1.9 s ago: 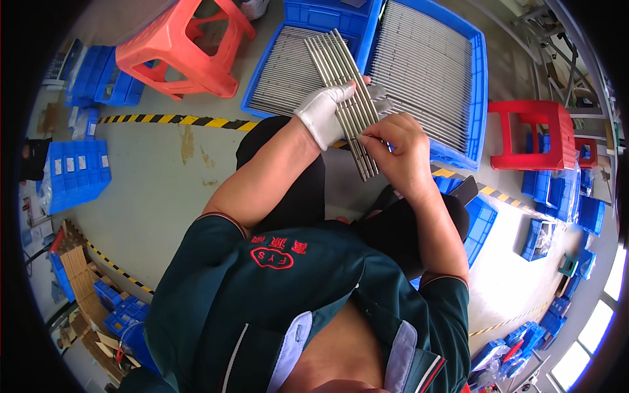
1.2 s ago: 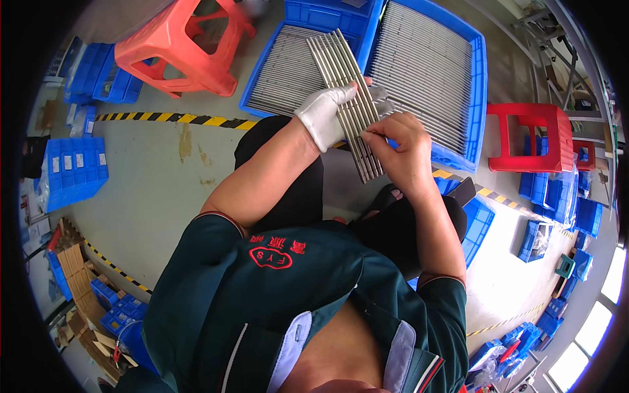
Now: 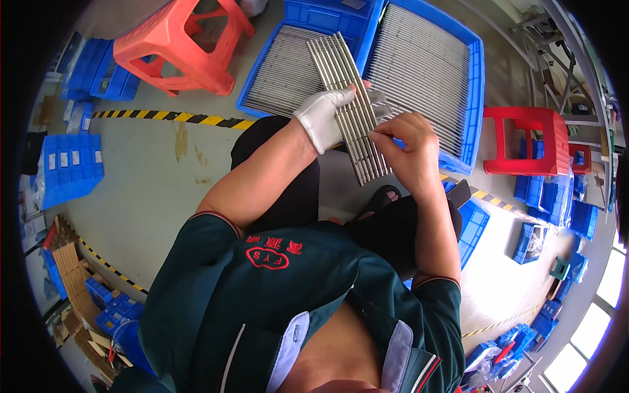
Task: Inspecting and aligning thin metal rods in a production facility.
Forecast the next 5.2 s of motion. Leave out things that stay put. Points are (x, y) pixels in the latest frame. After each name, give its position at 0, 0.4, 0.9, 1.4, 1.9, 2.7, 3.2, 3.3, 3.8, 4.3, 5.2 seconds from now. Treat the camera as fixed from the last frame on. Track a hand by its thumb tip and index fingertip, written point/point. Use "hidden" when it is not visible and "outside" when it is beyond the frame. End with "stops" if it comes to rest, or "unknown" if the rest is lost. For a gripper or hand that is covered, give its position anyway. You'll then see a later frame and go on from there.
left hand: (352, 85)/(369, 85) (353, 85)/(370, 86) (353, 85)/(369, 87) (354, 85)/(370, 86) (358, 87)/(372, 88) (359, 87)/(373, 89) (359, 88)/(374, 90) (360, 89)/(375, 89) (361, 88)/(374, 88) (367, 96)/(373, 88) (369, 97)/(373, 90)
right hand: (376, 135)/(380, 130) (372, 138)/(375, 132) (379, 136)/(383, 131) (375, 139)/(378, 132) (374, 140)/(379, 135) (383, 135)/(388, 133) (379, 139)/(381, 136) (382, 138)/(384, 134) (388, 135)/(391, 133) (387, 137)/(391, 135) (388, 144)/(387, 144)

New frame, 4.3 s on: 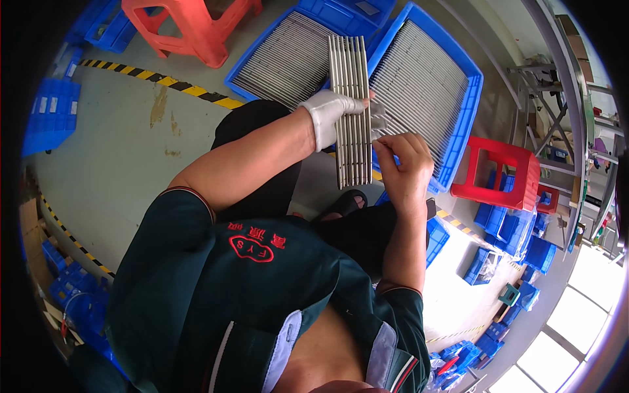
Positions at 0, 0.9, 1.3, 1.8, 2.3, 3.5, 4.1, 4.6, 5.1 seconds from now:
bundle of thin metal rods: (352, 113) (352, 113) (351, 113) (349, 113) (345, 112) (344, 111) (390, 79) (444, 56) (439, 49)
thin metal pin tool: (371, 141) (367, 146) (361, 145) (381, 137) (380, 136) (386, 133) (383, 205) (393, 217) (402, 217)
left hand: (367, 102)/(373, 96) (367, 103)/(372, 98) (366, 103)/(370, 99) (361, 101)/(367, 96) (356, 95)/(365, 92) (350, 96)/(356, 92) (401, 73)/(394, 77) (439, 56)/(435, 57) (438, 60)/(440, 47)
right hand: (378, 145)/(382, 144) (378, 153)/(378, 153) (369, 149)/(372, 148) (387, 140)/(393, 139) (385, 136)/(384, 135) (392, 140)/(398, 140) (385, 208)/(392, 210) (393, 220)/(401, 220) (400, 219)/(410, 219)

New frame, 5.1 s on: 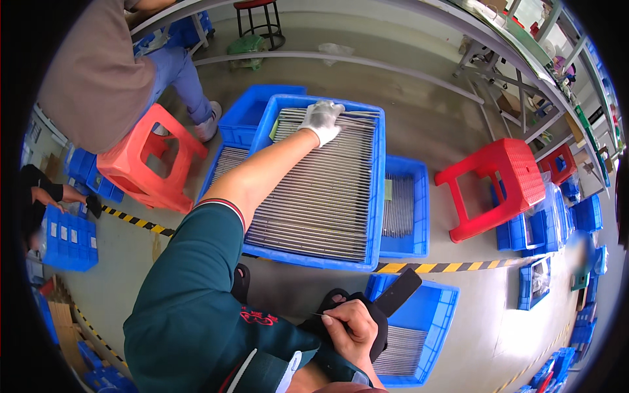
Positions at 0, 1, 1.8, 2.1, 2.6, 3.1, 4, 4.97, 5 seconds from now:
bundle of thin metal rods: (326, 118) (324, 122) (307, 125) (309, 124) (316, 122) (329, 120) stops
thin metal pin tool: (319, 314) (319, 315) (352, 274) (364, 282) (343, 285) (337, 297) (329, 296) (325, 302) (324, 301)
left hand: (344, 125)/(340, 112) (342, 127)/(337, 121) (315, 107)/(308, 104) (318, 116)/(311, 105) (317, 115)/(312, 107) (247, 88)/(257, 91) (229, 211)/(236, 201) (245, 201)/(246, 202) (244, 200)/(246, 201)
right hand: (321, 316)/(328, 314) (323, 317)/(328, 314) (361, 272)/(361, 274) (372, 276)/(366, 272) (353, 280)/(352, 279) (340, 294)/(340, 291) (331, 299)/(334, 298) (326, 304)/(329, 301) (325, 303)/(328, 300)

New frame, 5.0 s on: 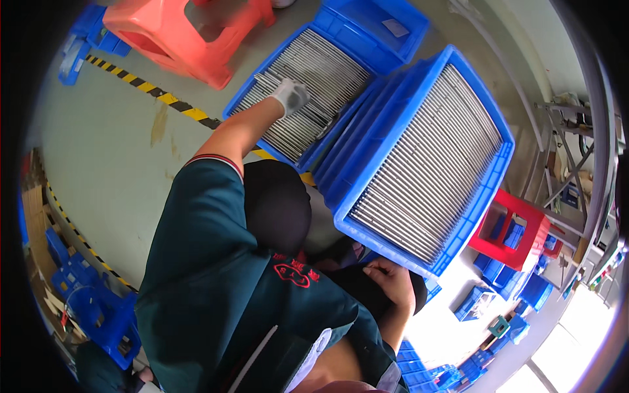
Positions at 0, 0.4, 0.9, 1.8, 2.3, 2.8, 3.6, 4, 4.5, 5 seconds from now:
bundle of thin metal rods: (294, 100) (273, 82) (291, 126) (330, 303) (334, 298) (348, 277) (361, 250) (361, 251) (361, 258) (359, 265)
thin metal pin tool: (364, 267) (360, 265) (364, 277) (364, 263) (392, 244) (407, 218) (418, 191) (419, 197) (415, 200) (410, 206)
left hand: (298, 98)/(298, 99) (280, 85)/(294, 77) (301, 113)/(329, 84) (342, 312)/(360, 294) (345, 310)/(359, 302) (360, 290)/(372, 280) (375, 259)/(385, 256) (374, 265)/(380, 256) (374, 272)/(380, 265) (374, 276)/(380, 272)
right hand: (365, 271)/(368, 268) (364, 270)/(367, 265) (366, 277)/(366, 274) (377, 265)/(372, 259) (393, 249)/(393, 237) (409, 222)/(408, 215) (419, 193)/(418, 188) (424, 197)/(422, 192) (419, 203)/(418, 195) (414, 209)/(411, 202)

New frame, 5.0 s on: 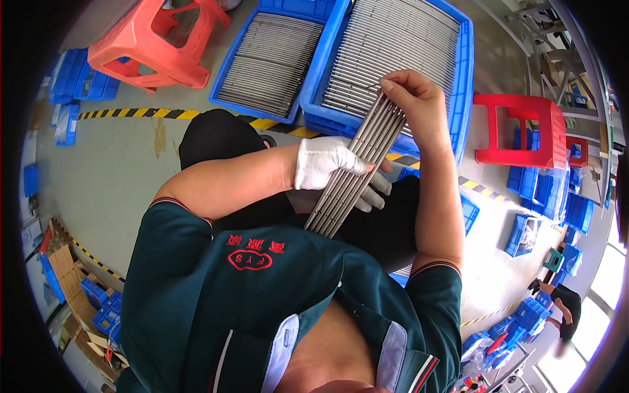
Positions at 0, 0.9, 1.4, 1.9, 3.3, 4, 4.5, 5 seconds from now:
bundle of thin metal rods: (357, 165) (355, 158) (355, 157) (354, 151) (344, 129) (345, 131) stops
thin metal pin tool: (379, 84) (383, 76) (388, 77) (393, 76) (362, 112) (360, 110) (353, 114) (361, 110)
left hand: (373, 165)/(386, 171) (371, 159)/(384, 161) (371, 157)/(384, 160) (372, 156)/(385, 151) (364, 133)/(367, 124) (367, 134)/(370, 127) stops
right hand: (383, 83)/(380, 81) (385, 77)/(384, 76) (392, 73)/(391, 73) (395, 76)/(395, 75) (371, 112)/(373, 111) (367, 112)/(372, 110) (361, 117)/(365, 116) (372, 109)/(375, 107)

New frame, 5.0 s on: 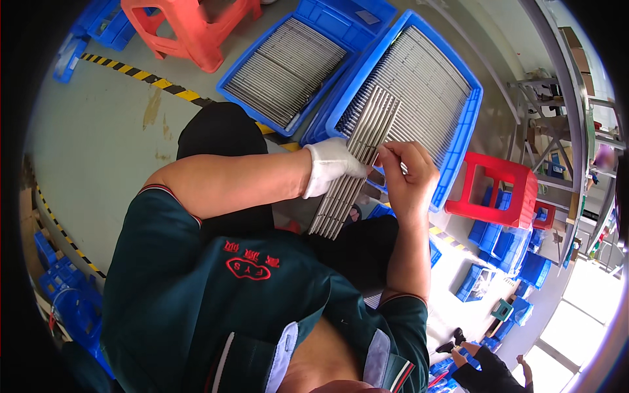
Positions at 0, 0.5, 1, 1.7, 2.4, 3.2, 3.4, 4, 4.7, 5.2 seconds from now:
bundle of thin metal rods: (355, 163) (356, 163) (356, 163) (355, 165) (357, 167) (356, 168) (356, 169) (358, 139) stops
thin metal pin tool: (374, 147) (368, 148) (373, 147) (366, 148) (369, 147) (367, 148) (364, 150) (388, 144) (369, 144) (370, 144)
left hand: (374, 170)/(378, 164) (375, 173)/(379, 165) (375, 171)/(379, 162) (370, 176)/(375, 169) (373, 176)/(378, 169) (371, 177)/(377, 172) (371, 179)/(379, 173) (372, 118)/(386, 133) (372, 122)/(378, 123) (374, 125)/(380, 127)
right hand: (384, 149)/(387, 148) (378, 153)/(381, 149) (380, 150)/(384, 149) (374, 151)/(379, 151) (375, 150)/(379, 148) (373, 153)/(376, 150) (370, 155)/(373, 152) (394, 148)/(398, 146) (376, 149)/(380, 147) (375, 148)/(380, 146)

